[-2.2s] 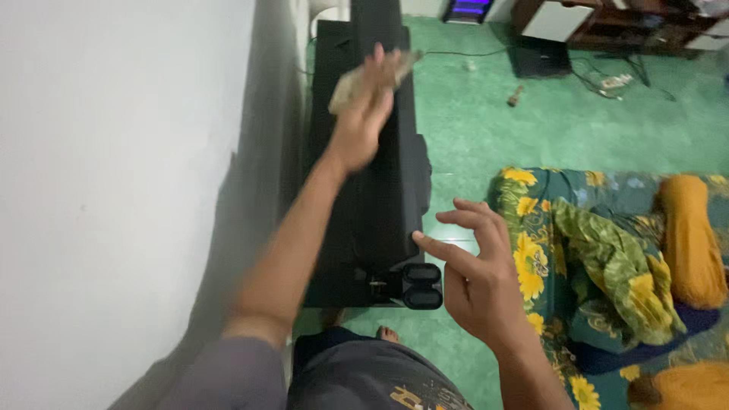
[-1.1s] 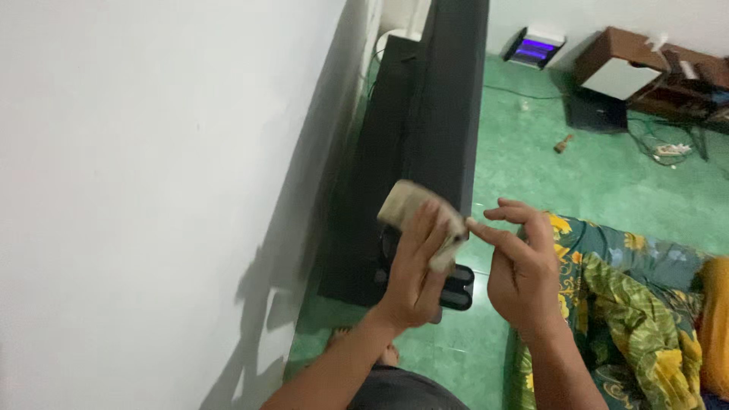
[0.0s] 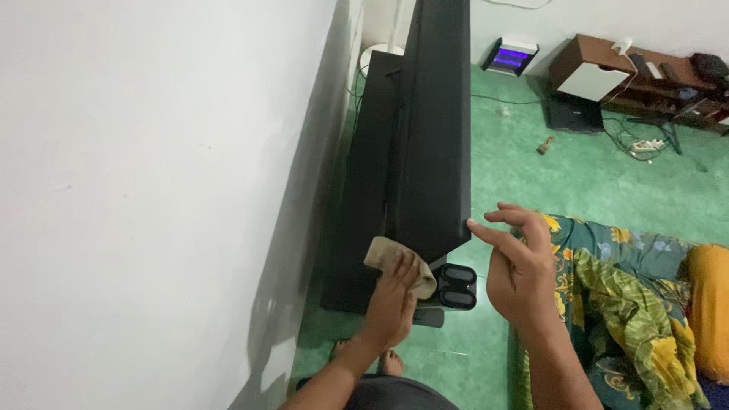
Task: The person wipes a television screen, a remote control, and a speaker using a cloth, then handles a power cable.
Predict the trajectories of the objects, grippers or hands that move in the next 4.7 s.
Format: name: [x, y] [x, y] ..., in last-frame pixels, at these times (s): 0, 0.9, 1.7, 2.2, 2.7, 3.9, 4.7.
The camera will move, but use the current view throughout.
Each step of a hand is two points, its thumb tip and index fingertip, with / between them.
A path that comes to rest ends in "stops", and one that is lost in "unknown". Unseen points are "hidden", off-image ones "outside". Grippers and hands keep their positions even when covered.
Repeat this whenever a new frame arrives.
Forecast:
beige cleaning cloth: [400, 264] [397, 253] [398, 263] [409, 263] [404, 270] [388, 281] [365, 188]
left hand: [410, 290]/[414, 261] [420, 280]/[416, 246] [393, 274]/[394, 262] [407, 265]/[406, 257] [401, 277]/[397, 264] [388, 283]/[381, 280] [365, 184]/[358, 183]

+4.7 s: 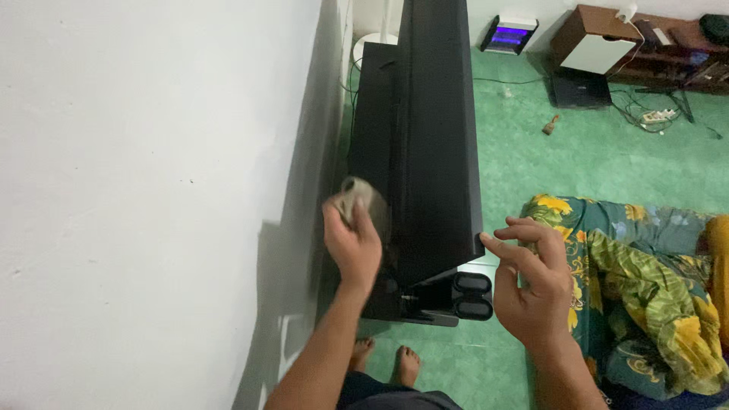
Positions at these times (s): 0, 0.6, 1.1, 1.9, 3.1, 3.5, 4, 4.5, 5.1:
beige cleaning cloth: [362, 205] [389, 220] [391, 138] [405, 77] [406, 61] [378, 205] [644, 304] [654, 195] [675, 47]
left hand: [362, 202]/[355, 201] [398, 253]/[396, 225] [403, 147]/[400, 140] [402, 100]/[406, 82] [405, 89]/[409, 68] [349, 202]/[361, 168] [583, 252]/[618, 240] [600, 160]/[622, 168] outside/[664, 12]
right hand: [509, 257]/[485, 240] [499, 265]/[477, 246] [506, 276]/[488, 270] [485, 303]/[488, 296] [516, 266]/[502, 255] [543, 316]/[529, 279] [708, 357]/outside [722, 222]/[706, 172] [709, 38]/[683, 48]

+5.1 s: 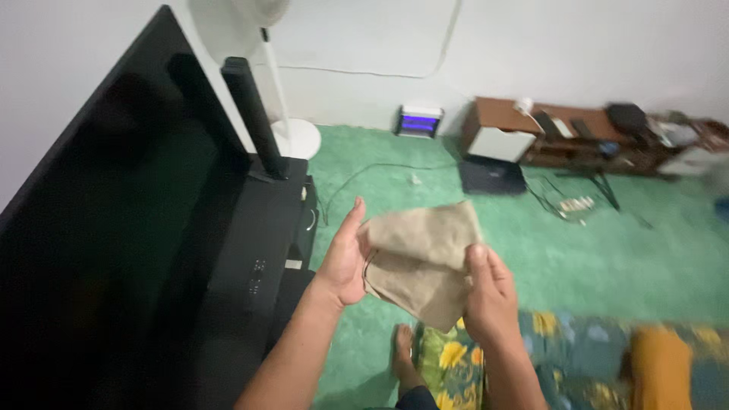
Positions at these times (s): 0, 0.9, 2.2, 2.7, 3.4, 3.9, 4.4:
beige cleaning cloth: [421, 262] [324, 53] outside [109, 41] [85, 160] [140, 84] [64, 135]
left hand: [356, 202]/[405, 217] [266, 44]/[257, 44] outside outside outside/[102, 22] outside/[101, 26] outside/[112, 37]
right hand: [473, 251]/[453, 252] [338, 20]/[315, 38] outside [106, 22]/[129, 47] [87, 132]/[107, 173] [136, 65]/[141, 95] [59, 120]/[79, 147]

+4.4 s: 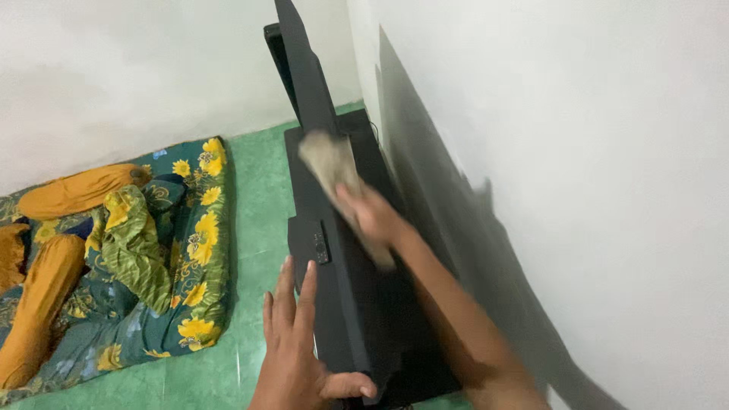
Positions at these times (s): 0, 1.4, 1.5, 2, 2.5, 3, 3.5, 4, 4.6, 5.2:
beige cleaning cloth: [338, 182] [331, 122] [344, 182] [411, 303] [357, 156] [391, 267] [363, 157] [370, 187] [451, 278] outside
left hand: [373, 398]/[303, 269] [383, 367]/[311, 261] [381, 364]/[311, 259] [383, 362]/[314, 258] [383, 361]/[314, 257] [351, 329]/[315, 273] [333, 324]/[346, 282] [340, 332]/[341, 283] outside/[378, 277] [352, 394]/[383, 391]
right hand: [344, 187]/[329, 185] [329, 125]/[321, 135] [356, 199]/[348, 194] [406, 312]/[403, 315] [351, 149]/[348, 158] [401, 278]/[396, 280] [361, 157]/[360, 165] [373, 188]/[373, 197] [478, 296]/[446, 278] outside

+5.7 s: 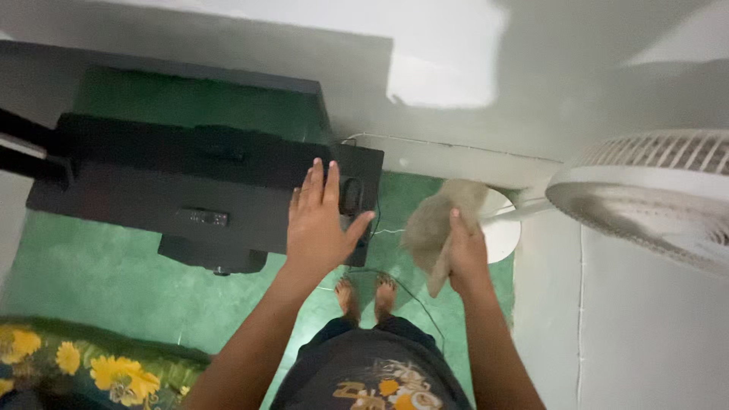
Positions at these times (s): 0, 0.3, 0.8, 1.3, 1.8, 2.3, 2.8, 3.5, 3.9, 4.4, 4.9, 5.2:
beige cleaning cloth: [441, 228] [440, 228] [460, 246] [469, 266] [462, 220] [388, 203] [377, 210] [385, 197] [389, 210] [403, 262] [295, 202] [334, 199]
left hand: [370, 215]/[332, 164] [374, 223]/[347, 195] [444, 262]/[448, 241] [454, 272]/[463, 265] [424, 251]/[420, 222] [392, 205]/[353, 175] [389, 204]/[341, 168] [397, 204]/[333, 174] [392, 199]/[329, 171] [355, 234]/[324, 217] [299, 216]/[303, 206] [336, 220]/[330, 183]
right hand: [456, 213]/[449, 213] [474, 214]/[455, 205] [494, 254]/[488, 228] [519, 264]/[462, 249] [470, 228]/[477, 204] [394, 225]/[396, 195] [386, 219]/[378, 204] [378, 201]/[369, 196] [380, 204]/[379, 208] [417, 248]/[411, 241] [330, 232]/[329, 211] [321, 198]/[320, 179]

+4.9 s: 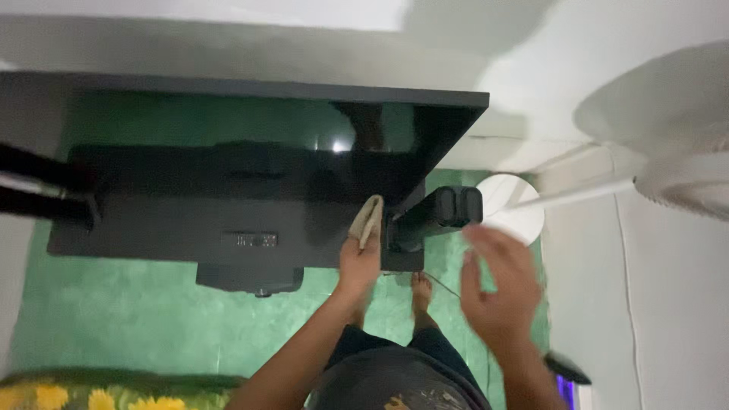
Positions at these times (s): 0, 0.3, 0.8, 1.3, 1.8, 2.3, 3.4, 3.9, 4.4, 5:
beige cleaning cloth: [367, 222] [410, 215] [394, 217] [399, 223] [401, 203] [406, 211] [403, 253] [467, 274] [469, 182] [482, 172]
left hand: [377, 236]/[372, 225] [414, 236]/[403, 199] [409, 226]/[397, 197] [403, 235]/[400, 219] [401, 231]/[398, 225] [414, 243]/[398, 195] [391, 250]/[390, 224] [472, 258]/[452, 225] [423, 209]/[421, 184] [419, 207]/[415, 185]
right hand: [464, 257]/[463, 235] [441, 221]/[439, 201] [442, 216]/[434, 200] [442, 213]/[435, 196] [439, 211]/[431, 192] [443, 213]/[434, 194] [460, 215]/[451, 197] [487, 273]/[462, 246] [478, 205]/[458, 175] [487, 195]/[465, 169]

